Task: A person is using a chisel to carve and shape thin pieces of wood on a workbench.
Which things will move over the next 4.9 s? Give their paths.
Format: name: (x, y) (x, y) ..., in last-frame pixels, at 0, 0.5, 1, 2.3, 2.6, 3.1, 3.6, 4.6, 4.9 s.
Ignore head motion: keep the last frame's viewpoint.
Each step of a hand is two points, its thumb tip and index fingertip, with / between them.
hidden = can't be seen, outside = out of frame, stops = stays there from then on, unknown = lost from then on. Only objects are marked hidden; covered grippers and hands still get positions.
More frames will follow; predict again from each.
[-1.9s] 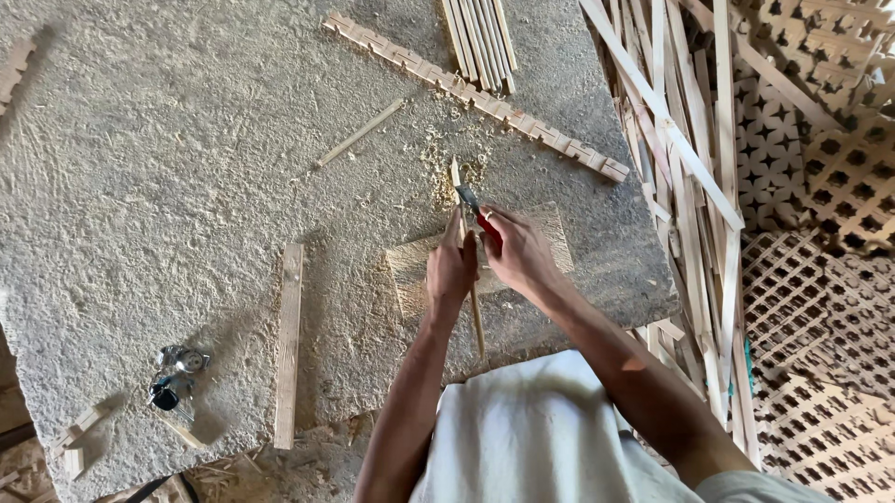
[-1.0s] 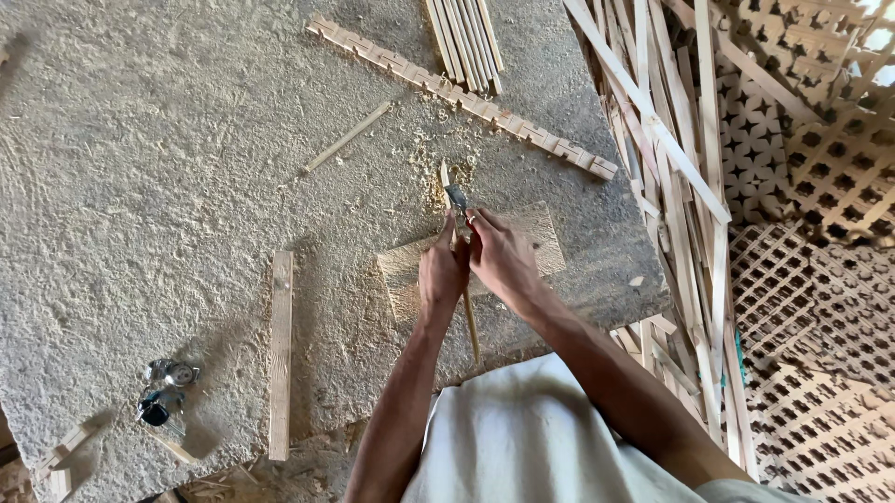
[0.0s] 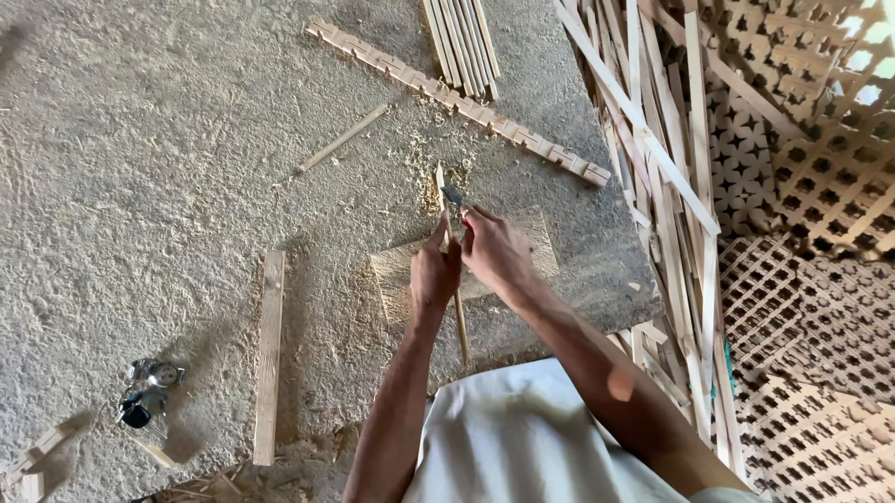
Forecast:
red-handled chisel: (467, 218) (464, 217) (462, 214) (460, 214) (462, 220) (461, 213) (464, 220) (487, 257) (490, 256)
long thin pointed stick: (453, 265) (453, 263) (452, 264) (452, 266) (451, 268) (452, 266) (451, 268) (450, 240) (442, 241)
left hand: (457, 244)/(448, 218) (454, 244)/(445, 217) (454, 243)/(444, 219) (459, 242)/(449, 218) (457, 241)/(449, 217) (458, 244)/(450, 219) (455, 245)/(446, 218) (442, 245)/(429, 218) (443, 254)/(426, 225)
right hand: (470, 233)/(460, 217) (460, 239)/(459, 215) (459, 238)/(459, 210) (463, 240)/(455, 212) (464, 239)/(454, 216) (463, 239)/(456, 212) (474, 245)/(462, 219) (496, 294)/(491, 252) (497, 295)/(494, 251)

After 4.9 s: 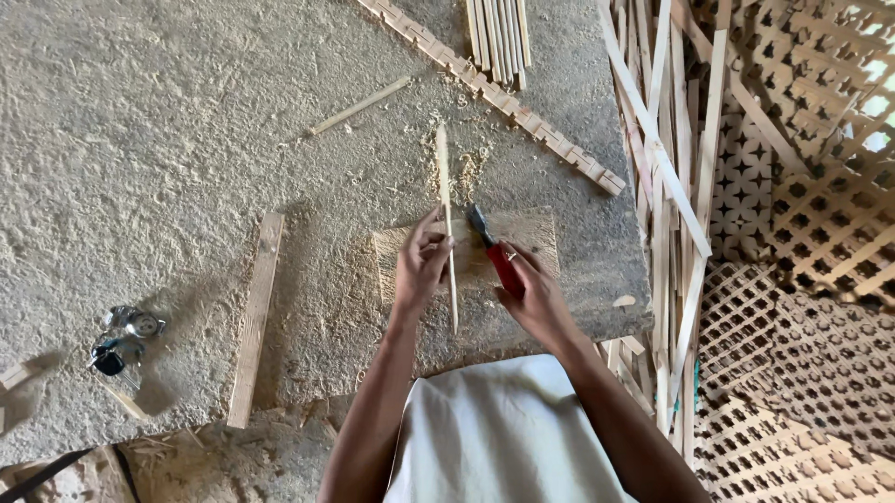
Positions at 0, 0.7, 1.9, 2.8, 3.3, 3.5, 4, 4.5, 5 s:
red-handled chisel: (495, 250) (504, 246) (504, 246) (501, 244) (501, 245) (501, 244) (501, 244) (504, 244) (515, 239)
long thin pointed stick: (449, 228) (386, 186) (371, 164) stops
wide flat wooden slat: (256, 320) (256, 320) (256, 320) (354, 201) (419, 202) (416, 204) (390, 187) (441, 247) (452, 242)
left hand: (448, 242)/(435, 209) (391, 209)/(376, 191) (297, 248)/(273, 235) (373, 194)/(391, 181) (443, 198)/(442, 168) (430, 207)/(433, 172) (404, 183)/(407, 191) (447, 234)/(414, 186) (451, 216)/(443, 184)
right hand: (497, 290)/(501, 246) (541, 198)/(551, 166) (510, 216)/(503, 188) (508, 233)/(506, 209) (502, 256)/(504, 234) (501, 253)/(500, 231) (504, 254)/(497, 222) (503, 257)/(504, 238) (514, 254)/(516, 236)

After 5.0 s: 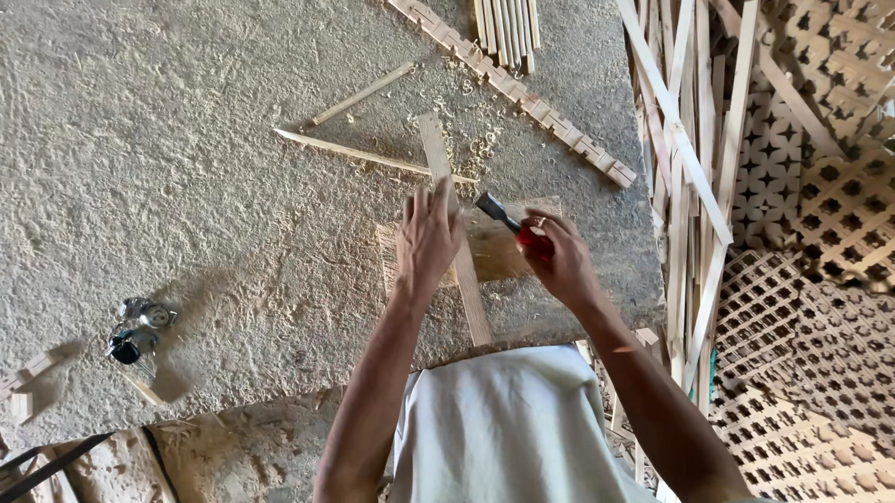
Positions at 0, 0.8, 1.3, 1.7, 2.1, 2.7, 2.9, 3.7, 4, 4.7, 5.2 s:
red-handled chisel: (522, 232) (513, 242) (511, 237) (503, 223) (484, 212) (475, 213) (475, 211) (475, 214) (477, 215) (486, 232) (488, 230)
wide flat wooden slat: (456, 235) (450, 232) (461, 224) (464, 237) (467, 242) (453, 242) (451, 240) (452, 246) (468, 255) (457, 258) (460, 266)
left hand: (455, 208)/(447, 175) (442, 203)/(442, 176) (436, 213)/(445, 174) (477, 223)/(459, 190) (487, 228)/(459, 193) (466, 228)/(453, 184) (463, 224)/(454, 185) (447, 210)/(428, 176) (452, 213)/(453, 215) (466, 207)/(464, 213) (472, 208)/(477, 222)
right hand: (520, 248)/(522, 229) (505, 259)/(517, 239) (507, 259)/(512, 218) (500, 247)/(499, 204) (487, 232)/(478, 212) (482, 233)/(474, 199) (480, 234)/(471, 194) (474, 231)/(468, 207) (479, 232)/(473, 206) (482, 249)/(476, 239) (490, 249)/(481, 236)

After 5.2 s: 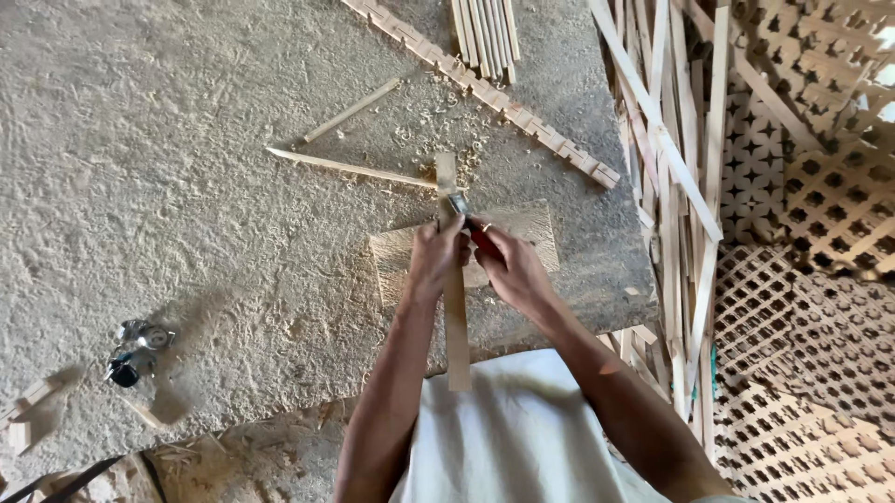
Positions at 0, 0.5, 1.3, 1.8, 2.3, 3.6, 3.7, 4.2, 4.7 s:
red-handled chisel: (478, 235) (483, 238) (474, 236) (476, 233) (475, 231) (502, 227) stops
wide flat wooden slat: (453, 272) (451, 267) (444, 266) (444, 265) (444, 267) (274, 234) stops
short thin wooden stick: (352, 109) (352, 109) (352, 109) (352, 109) (352, 109) (352, 109) (358, 106) (384, 119) (434, 197)
left hand: (462, 215)/(468, 228) (444, 209)/(464, 231) (461, 216)/(453, 235) (464, 209)/(453, 233) (462, 204)/(457, 234) (359, 127)/(348, 107) (365, 131)/(353, 114) (386, 128)/(389, 123) (437, 210)/(442, 199)
right hand: (481, 253)/(471, 241) (481, 251)/(472, 238) (477, 253)/(470, 249) (476, 249)/(467, 230) (473, 243)/(467, 227) (501, 244)/(502, 217) (503, 244)/(504, 217) (502, 242)/(504, 217) (499, 245)/(505, 231)

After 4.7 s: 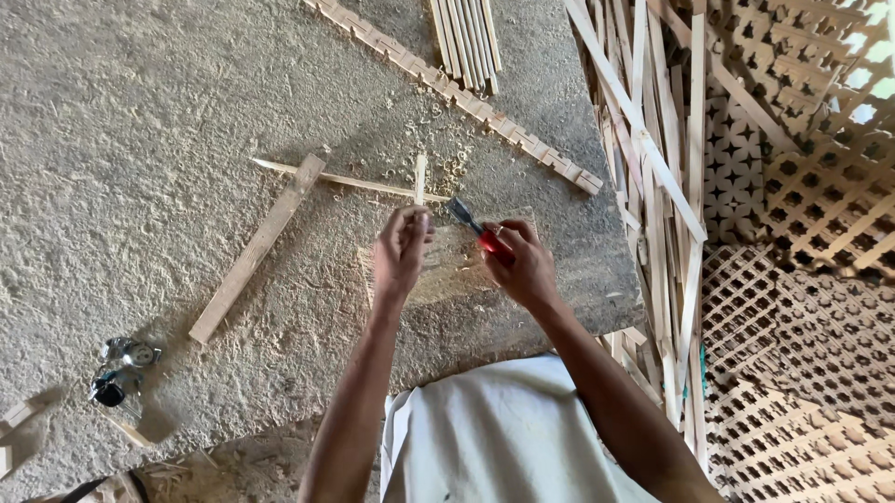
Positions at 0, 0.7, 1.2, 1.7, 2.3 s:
long thin pointed stick: (351, 182) (351, 182) (360, 176) (363, 165) (363, 165)
short thin wooden stick: (418, 210) (413, 245) (407, 233) (417, 222) (410, 271)
left hand: (421, 222)/(426, 211) (419, 238)/(411, 222) (409, 229)/(409, 219) (415, 218)/(417, 211) (404, 278)/(399, 256)

